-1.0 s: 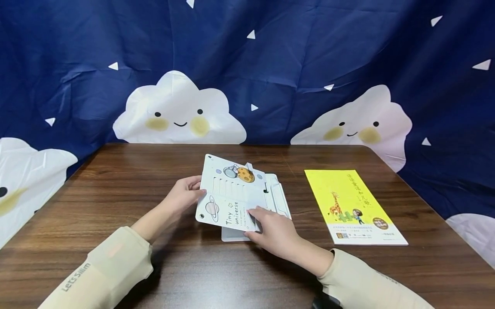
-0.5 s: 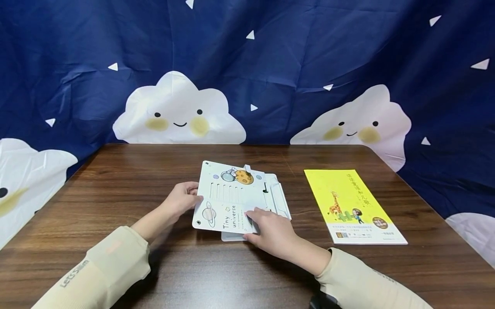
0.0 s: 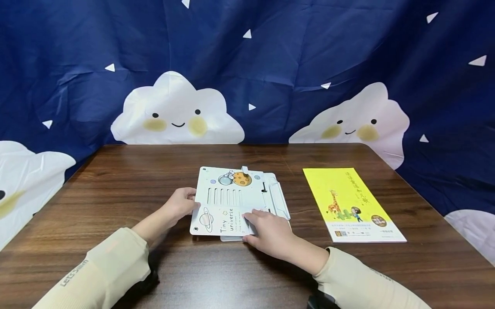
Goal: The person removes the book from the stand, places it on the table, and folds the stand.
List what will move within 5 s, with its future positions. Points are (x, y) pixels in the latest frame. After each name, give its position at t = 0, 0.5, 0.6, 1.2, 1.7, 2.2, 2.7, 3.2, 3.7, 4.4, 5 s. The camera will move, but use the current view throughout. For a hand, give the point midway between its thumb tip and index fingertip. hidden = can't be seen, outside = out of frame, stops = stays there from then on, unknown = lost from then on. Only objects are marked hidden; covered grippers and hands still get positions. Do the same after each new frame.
left hand: (205, 199) (205, 203) (205, 203) (205, 204) (205, 207) stops
right hand: (249, 227) (249, 227) (249, 227) (249, 228) (259, 209) (275, 205) (271, 210) (270, 213) (258, 219) (257, 226) (251, 187)

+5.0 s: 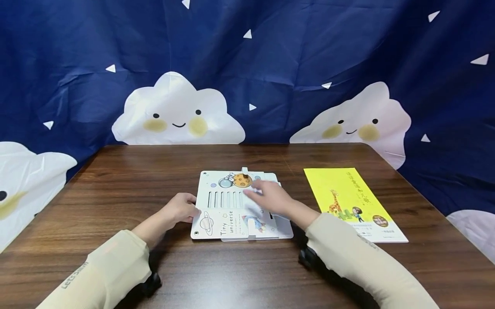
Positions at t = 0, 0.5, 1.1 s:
right hand: (252, 187) (250, 161) unknown

